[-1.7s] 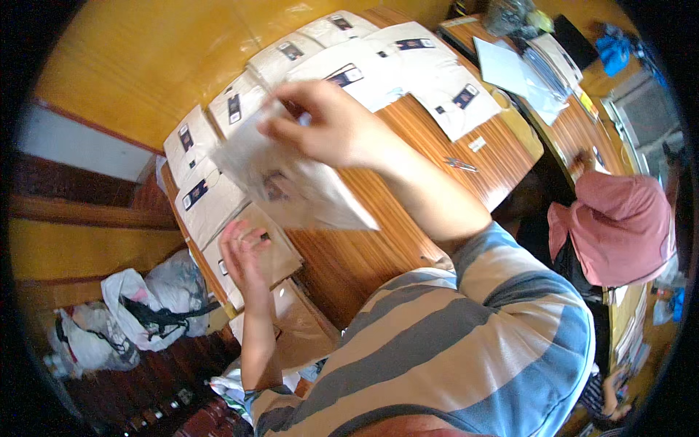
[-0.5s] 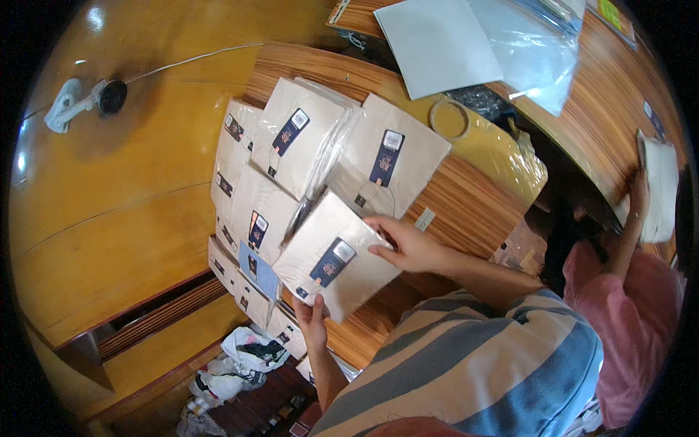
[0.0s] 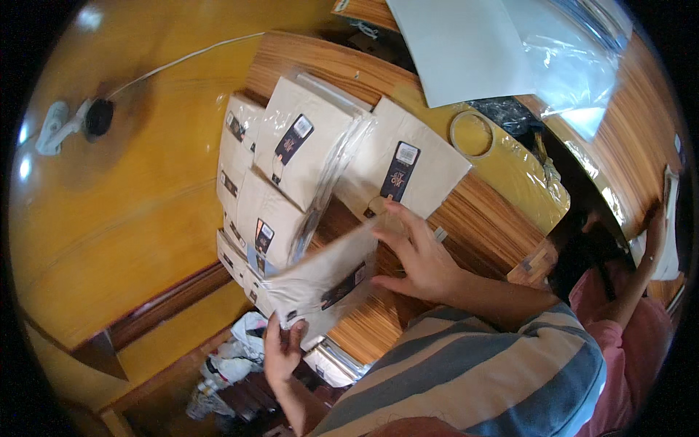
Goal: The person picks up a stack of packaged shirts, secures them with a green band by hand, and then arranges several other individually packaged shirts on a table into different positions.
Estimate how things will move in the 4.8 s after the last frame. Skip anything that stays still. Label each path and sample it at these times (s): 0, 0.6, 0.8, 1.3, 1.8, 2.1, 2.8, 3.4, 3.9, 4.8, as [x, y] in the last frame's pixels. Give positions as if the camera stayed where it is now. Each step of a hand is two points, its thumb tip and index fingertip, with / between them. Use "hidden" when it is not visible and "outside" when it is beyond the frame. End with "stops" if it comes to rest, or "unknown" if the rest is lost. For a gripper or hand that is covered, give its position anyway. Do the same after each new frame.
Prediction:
cream shirt in clear bag with navy tag: [325, 284] [188, 253] [245, 153] [288, 147] [286, 146] [286, 146] [286, 146] [286, 146] hidden hidden
cream shirt in clear bag with navy tag: [228, 257] [228, 257] [228, 257] [228, 257] [228, 257] [233, 243] [212, 311] [264, 381] [250, 218] [264, 174]
left hand: [299, 321]/[290, 304] [242, 253]/[232, 231] [263, 184]/[258, 171] [278, 245]/[259, 235] [238, 287]/[239, 287] [245, 266]/[246, 268] [193, 313]/[169, 321] [262, 368]/[237, 350] [267, 251]/[254, 236] [256, 278]/[249, 272]
right hand: [377, 277]/[370, 237] [206, 234]/[207, 189] [251, 102]/[266, 68] [313, 93]/[325, 60] [430, 216]/[432, 192] [453, 277]/[457, 263] [293, 329]/[275, 325] [275, 388]/[268, 381] [251, 231]/[261, 198] [353, 231]/[350, 221]

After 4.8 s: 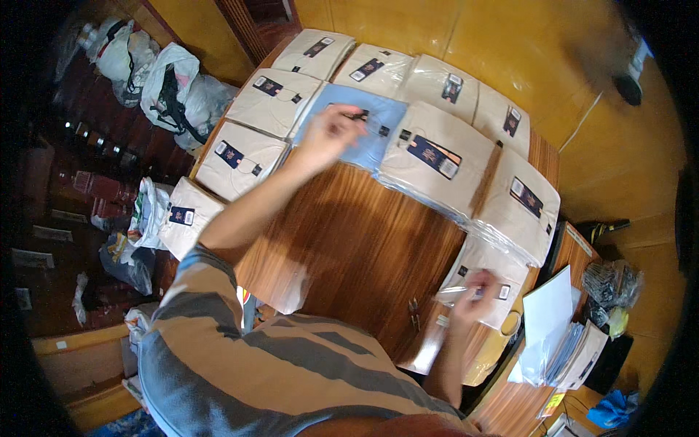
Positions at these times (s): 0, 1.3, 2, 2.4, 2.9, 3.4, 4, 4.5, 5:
cream shirt in clear bag with navy tag: [315, 52] [273, 31] [281, 101] [275, 107] stops
cream shirt in clear bag with navy tag: hidden [302, 53] [302, 53] [302, 53] [302, 53] [331, 55] [329, 4] [351, 152] [511, 364]
left hand: [357, 127]/[358, 111] outside [246, 100]/[251, 82] [248, 103]/[244, 90] [296, 61]/[286, 58] [315, 65]/[306, 60] outside [223, 94]/[219, 47] [448, 258]/[496, 168]
right hand: [468, 274]/[475, 270] [328, 228]/[340, 204] [310, 113]/[323, 112] [297, 134]/[311, 131] [312, 229]/[313, 215] [307, 229]/[313, 217] [291, 215]/[301, 205] [406, 315]/[439, 262] [420, 338]/[440, 326]

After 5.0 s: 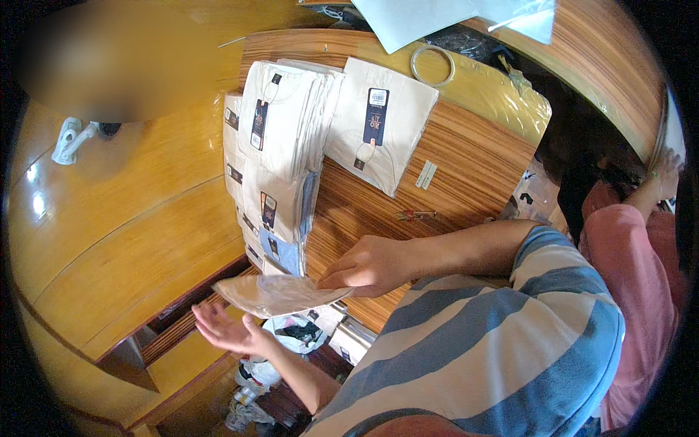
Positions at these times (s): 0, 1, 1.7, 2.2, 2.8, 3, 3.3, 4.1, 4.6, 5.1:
cream shirt in clear bag with navy tag: [278, 295] [217, 175] [272, 121] [265, 126] stops
cream shirt in clear bag with navy tag: hidden hidden [256, 252] [256, 252] [256, 252] [256, 252] [256, 252] [262, 228] [219, 283] [229, 322]
left hand: [248, 314]/[204, 315] [214, 211]/[211, 206] [263, 160]/[255, 160] [287, 294]/[283, 277] [271, 284]/[263, 283] [292, 282]/[265, 272] [286, 280]/[261, 268] [256, 247]/[258, 245] [219, 299]/[207, 298] [261, 350]/[250, 338]
right hand: [345, 295]/[323, 286] [267, 126]/[272, 113] [286, 75]/[303, 53] [297, 48]/[311, 32] [353, 252]/[351, 247] [352, 251]/[353, 250] [355, 249]/[355, 249] [358, 257]/[358, 252] [348, 266]/[348, 256] [296, 340]/[266, 289]

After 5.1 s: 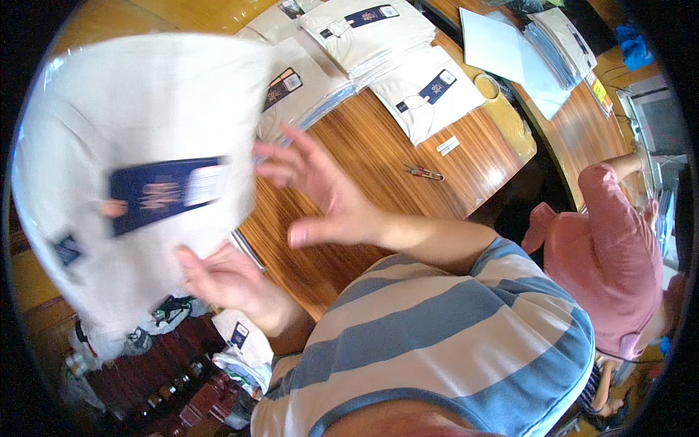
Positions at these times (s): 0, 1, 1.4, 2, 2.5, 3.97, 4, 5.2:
cream shirt in clear bag with navy tag: [142, 180] [435, 96] [429, 91] [432, 90] [423, 91] [325, 266] [326, 265] [338, 245]
left hand: [177, 257]/[155, 233] outside/[637, 315] outside/[614, 340] [381, 299]/[385, 293] [400, 306]/[404, 305] unknown
right hand: [291, 235]/[280, 135] [464, 78]/[463, 75] [456, 73]/[460, 74] [452, 77]/[458, 64] [441, 81]/[461, 66] [415, 276]/[403, 282] [416, 276]/[404, 282] [483, 317]/[486, 331]

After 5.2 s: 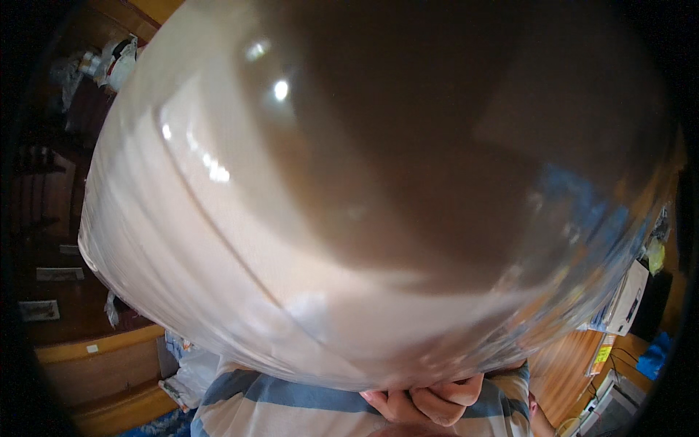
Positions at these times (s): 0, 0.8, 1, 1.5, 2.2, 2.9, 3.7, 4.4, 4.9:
cream shirt in clear bag with navy tag: [366, 191] [351, 197] [354, 198] [449, 224] [504, 204] [508, 208] [505, 203] stops
right hand: [368, 367]/[359, 376] [380, 364]/[366, 373] [380, 351]/[372, 353] [495, 256]/[500, 243] [536, 215]/[547, 217] [589, 423]/[599, 417] [536, 380]/[548, 367] [348, 223]/[358, 131] [357, 175]/[368, 148]

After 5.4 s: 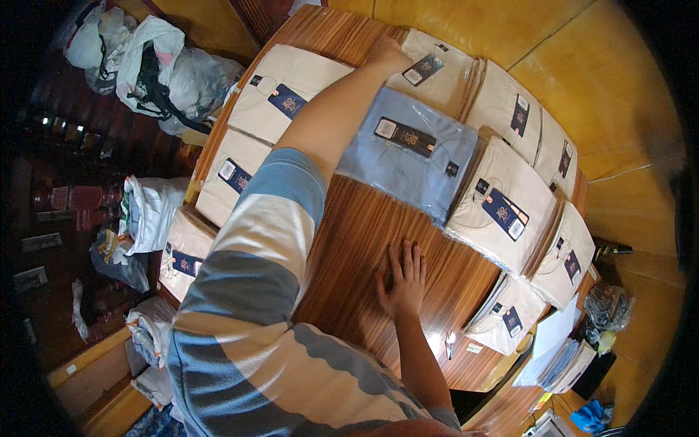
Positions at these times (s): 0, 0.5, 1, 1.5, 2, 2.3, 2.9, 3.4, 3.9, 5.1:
cream shirt in clear bag with navy tag: [434, 70] [456, 59] [495, 198] [376, 310] [375, 318] [376, 313] [443, 388] [516, 340] [510, 309] [514, 322]
left hand: [410, 63]/[394, 54] [447, 38]/[447, 30] [385, 190]/[389, 159] [343, 312]/[336, 288] [345, 306]/[350, 299] [348, 310]/[350, 294] [387, 385]/[410, 380] [480, 340]/[487, 320] [486, 320]/[487, 282] [409, 63]/[396, 62]
right hand: [379, 276]/[393, 246] [380, 279]/[394, 249] [384, 274]/[402, 244] [401, 313]/[404, 301] [399, 318]/[400, 311] [392, 328]/[396, 327] [450, 382]/[478, 371] [524, 353]/[528, 343] [524, 319]/[539, 320] [385, 287]/[407, 265]

